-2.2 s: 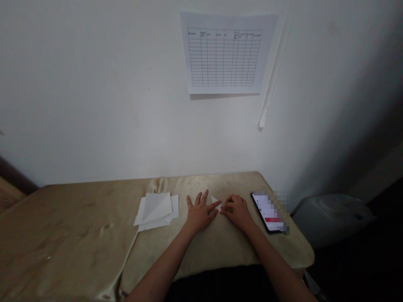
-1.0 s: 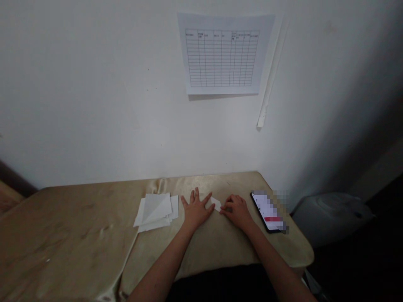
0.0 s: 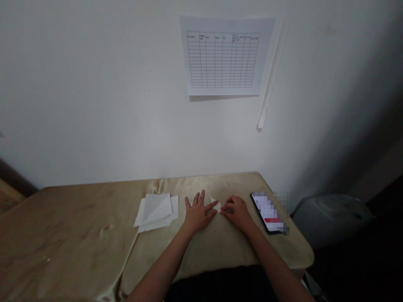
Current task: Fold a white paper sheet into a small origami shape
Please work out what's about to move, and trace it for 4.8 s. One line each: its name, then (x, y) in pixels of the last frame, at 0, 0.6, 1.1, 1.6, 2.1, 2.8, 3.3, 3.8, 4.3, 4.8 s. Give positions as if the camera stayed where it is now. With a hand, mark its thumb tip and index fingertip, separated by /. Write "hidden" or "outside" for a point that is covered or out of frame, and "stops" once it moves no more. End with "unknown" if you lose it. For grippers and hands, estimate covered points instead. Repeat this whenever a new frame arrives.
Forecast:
left hand: (216, 211)/(217, 201) (214, 205)/(212, 195) (213, 207)/(209, 190) (218, 211)/(218, 201) (214, 205)/(213, 195) (214, 210)/(208, 193) (213, 209)/(215, 205) (214, 211)/(214, 208) stops
right hand: (222, 212)/(223, 211) (222, 212)/(223, 211) (222, 212)/(223, 211) (222, 212)/(223, 211) (222, 212)/(223, 211) (225, 211)/(221, 209) (232, 214)/(217, 208) (225, 212)/(216, 205) (224, 212)/(217, 206) (224, 211)/(221, 210)

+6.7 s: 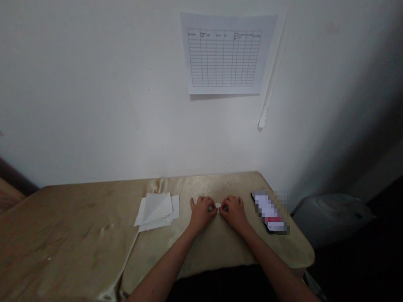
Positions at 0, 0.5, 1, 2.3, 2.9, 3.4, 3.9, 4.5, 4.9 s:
left hand: (216, 209)/(215, 210) (216, 208)/(216, 208) (214, 210)/(217, 208) (217, 210)/(217, 207) (212, 210)/(216, 207) (210, 211)/(216, 206) (214, 212)/(219, 208) (220, 217)/(218, 204) (212, 214)/(219, 205)

